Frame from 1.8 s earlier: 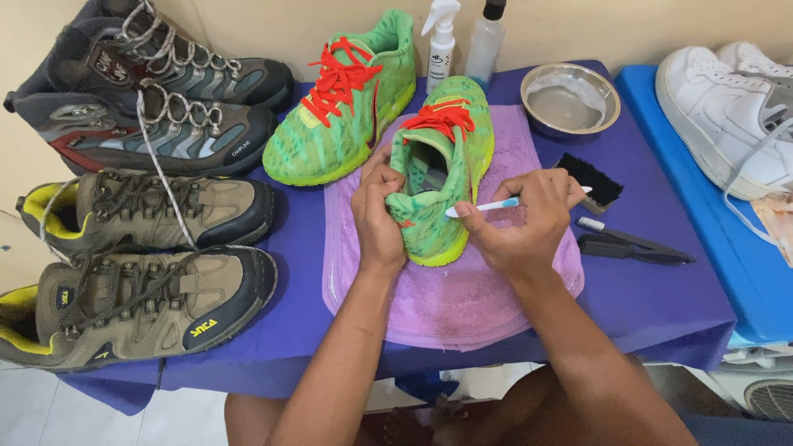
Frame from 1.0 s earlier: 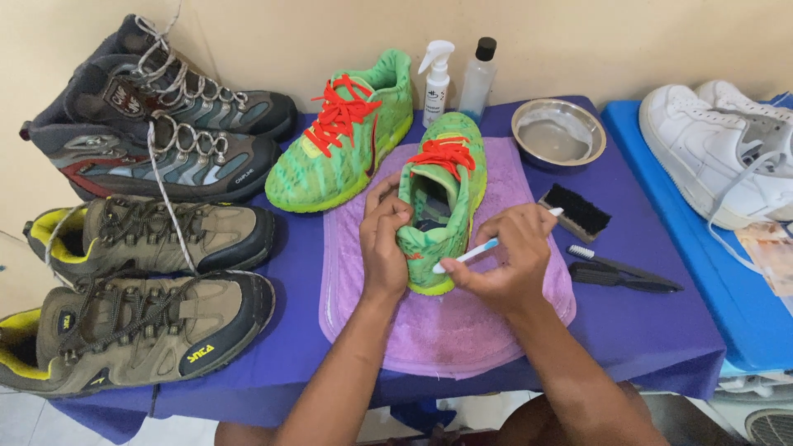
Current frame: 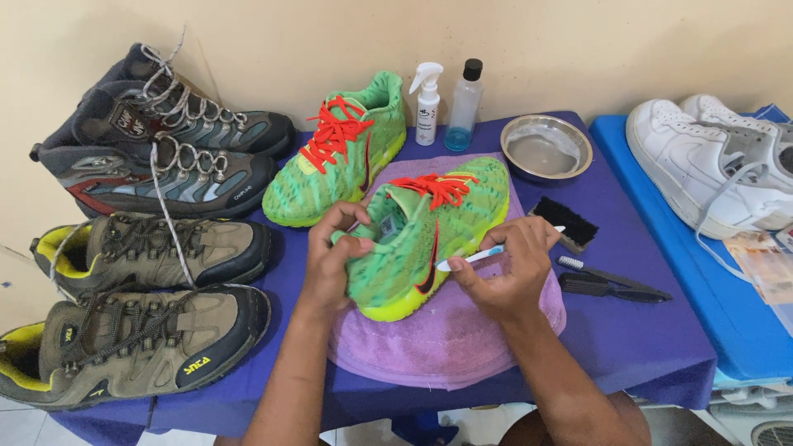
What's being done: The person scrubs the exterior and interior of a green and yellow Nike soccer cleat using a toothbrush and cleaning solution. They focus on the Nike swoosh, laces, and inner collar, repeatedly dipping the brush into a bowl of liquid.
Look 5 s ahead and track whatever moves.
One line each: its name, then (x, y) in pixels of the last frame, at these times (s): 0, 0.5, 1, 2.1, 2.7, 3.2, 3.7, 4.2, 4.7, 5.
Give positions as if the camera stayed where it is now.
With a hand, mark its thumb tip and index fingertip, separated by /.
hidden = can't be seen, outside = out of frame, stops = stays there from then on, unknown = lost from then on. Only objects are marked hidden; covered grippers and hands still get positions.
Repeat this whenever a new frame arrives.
white and blue toothbrush: (501, 249) (491, 246) (458, 259) (492, 243) (484, 246) (486, 241) (455, 236) (488, 212) (568, 167) (579, 180)
left hand: (365, 241)/(364, 226) (368, 252)/(367, 209) (371, 249)/(368, 237) (368, 242)/(364, 240) (408, 238)/(429, 194) (390, 246)/(419, 201) (377, 235)/(413, 197) (376, 233)/(413, 201) (374, 234)/(413, 202) (374, 243)/(411, 213)
right hand: (448, 259)/(488, 252) (436, 258)/(478, 252) (389, 288)/(438, 269) (434, 251)/(477, 246) (428, 256)/(470, 249) (428, 261)/(471, 248) (397, 264)/(438, 244) (426, 214)/(471, 211) (577, 168)/(570, 161) (587, 189)/(567, 172)

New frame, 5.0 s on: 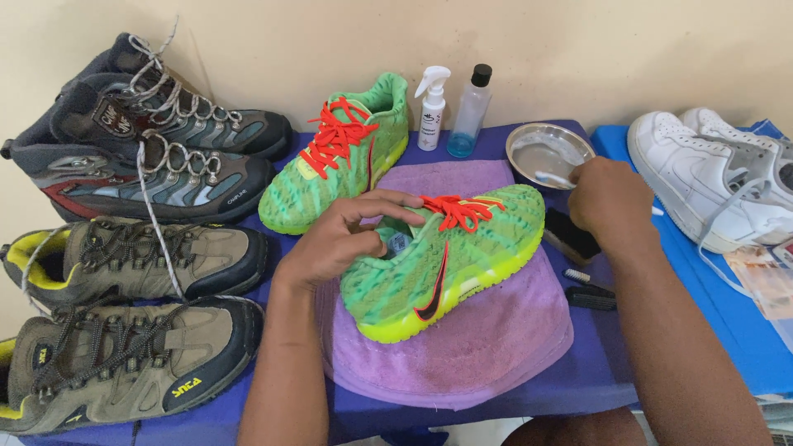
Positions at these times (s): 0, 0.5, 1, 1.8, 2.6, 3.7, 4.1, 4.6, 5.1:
green and yellow Nike shoe with red laces: (444, 258) (443, 258) (441, 259) (437, 253) (432, 252) stops
white and blue toothbrush: (582, 190) (557, 210) (566, 186) (493, 282) (488, 247) (489, 221) (476, 235) (479, 235) (491, 231)
left hand: (379, 254)/(419, 223) (380, 253)/(420, 223) (380, 251)/(417, 223) (388, 240)/(411, 208) (394, 250)/(413, 219) stops
right hand: (591, 199)/(570, 182) (553, 214)/(551, 196) (567, 201)/(572, 174) (440, 303)/(463, 286) (434, 267)/(469, 253) (438, 227)/(472, 224) (425, 260)/(457, 244) (423, 255)/(457, 241) (439, 234)/(474, 234)

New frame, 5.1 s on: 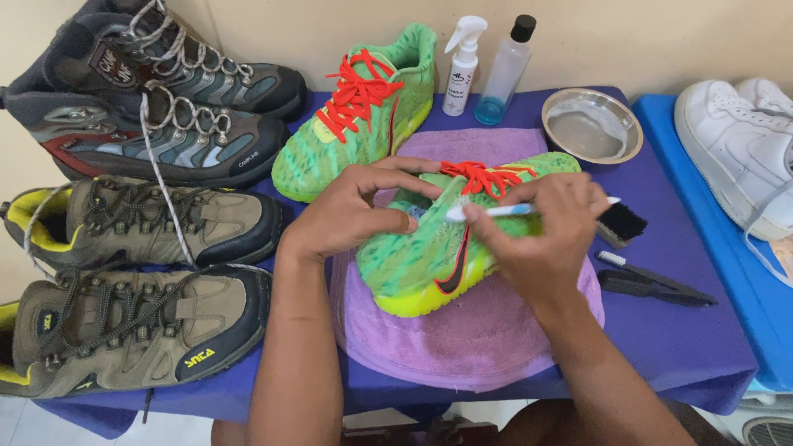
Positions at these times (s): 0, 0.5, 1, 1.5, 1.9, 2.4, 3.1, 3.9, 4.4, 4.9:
white and blue toothbrush: (529, 208) (513, 229) (480, 256) (517, 228) (546, 202) (487, 241) (472, 260) (511, 208) (476, 241) (498, 220)
right hand: (470, 209)/(508, 210) (444, 239)/(487, 233) (417, 274)/(459, 262) (439, 231)/(494, 226) (484, 195)/(523, 202) (422, 267)/(461, 245) (398, 285)/(449, 273) (441, 235)/(485, 216) (413, 286)/(456, 252) (426, 248)/(473, 228)

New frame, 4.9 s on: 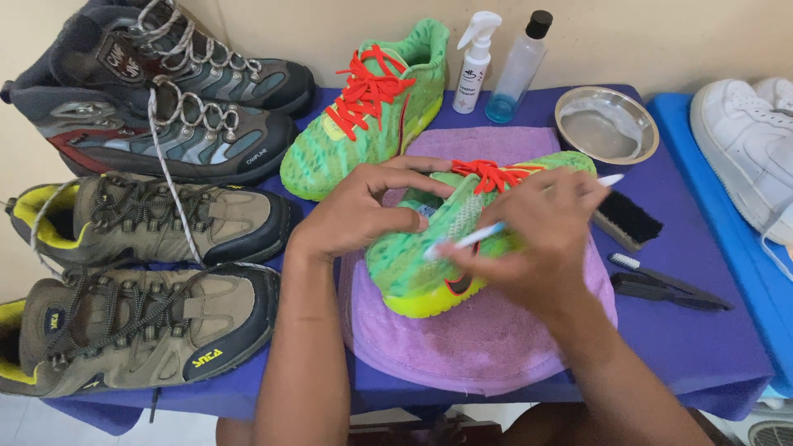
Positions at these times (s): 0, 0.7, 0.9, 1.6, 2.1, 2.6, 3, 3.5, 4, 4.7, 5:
green and yellow Nike shoe with red laces: (465, 223) (470, 221) (469, 229) (465, 229) (461, 232) (463, 231) (460, 233) (465, 232) (469, 224) (479, 221) (481, 182)
white and blue toothbrush: (512, 222) (495, 254) (552, 208) (538, 194) (537, 192) (517, 197) (527, 191) (528, 184) (563, 212) (574, 237) (618, 237)
left hand: (421, 226)/(449, 193) (422, 225)/(449, 192) (421, 222)/(451, 192) (419, 223)/(438, 215) (416, 220)/(430, 220) (416, 218)/(426, 223) (412, 222)/(437, 226) (417, 218)/(429, 227) (413, 212)/(421, 226) (427, 244)/(365, 192) (365, 196)/(397, 195)
right hand: (437, 249)/(486, 229) (422, 277)/(469, 256) (475, 210)/(533, 207) (465, 206)/(513, 202) (457, 208)/(506, 194) (446, 230)/(491, 209) (452, 211)/(499, 201) (464, 199)/(509, 194) (490, 219)/(538, 213) (516, 238)/(558, 234) (597, 243)/(616, 227)

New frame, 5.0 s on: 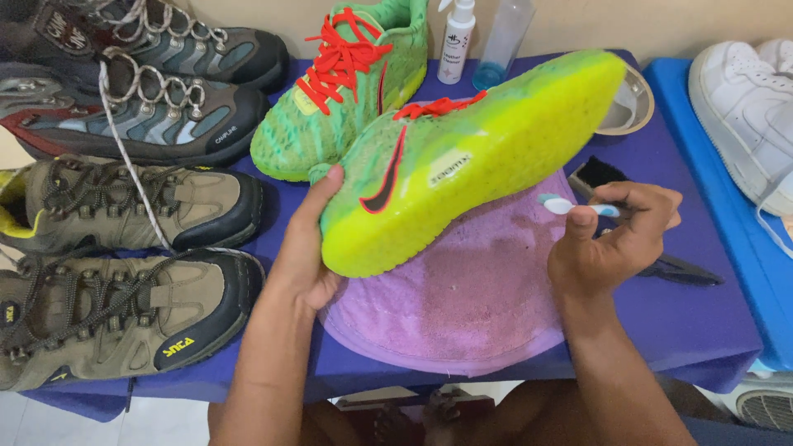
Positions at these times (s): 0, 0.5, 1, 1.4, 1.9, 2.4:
green and yellow Nike shoe with red laces: (462, 156) (459, 169) (437, 174) (440, 182) (440, 197) (447, 197)
white and blue toothbrush: (603, 211) (605, 215) (567, 222) (608, 208) (605, 194) (604, 187)
left hand: (339, 174)/(375, 172) (347, 188)/(322, 143) (342, 193)/(316, 154) (365, 210)/(328, 158) (398, 251)/(350, 174) (391, 258)/(345, 167)
right hand: (580, 218)/(603, 200) (583, 216)/(603, 209) (493, 222)/(547, 215) (580, 191)/(599, 201) (613, 192)/(592, 196) (621, 185)/(582, 184)

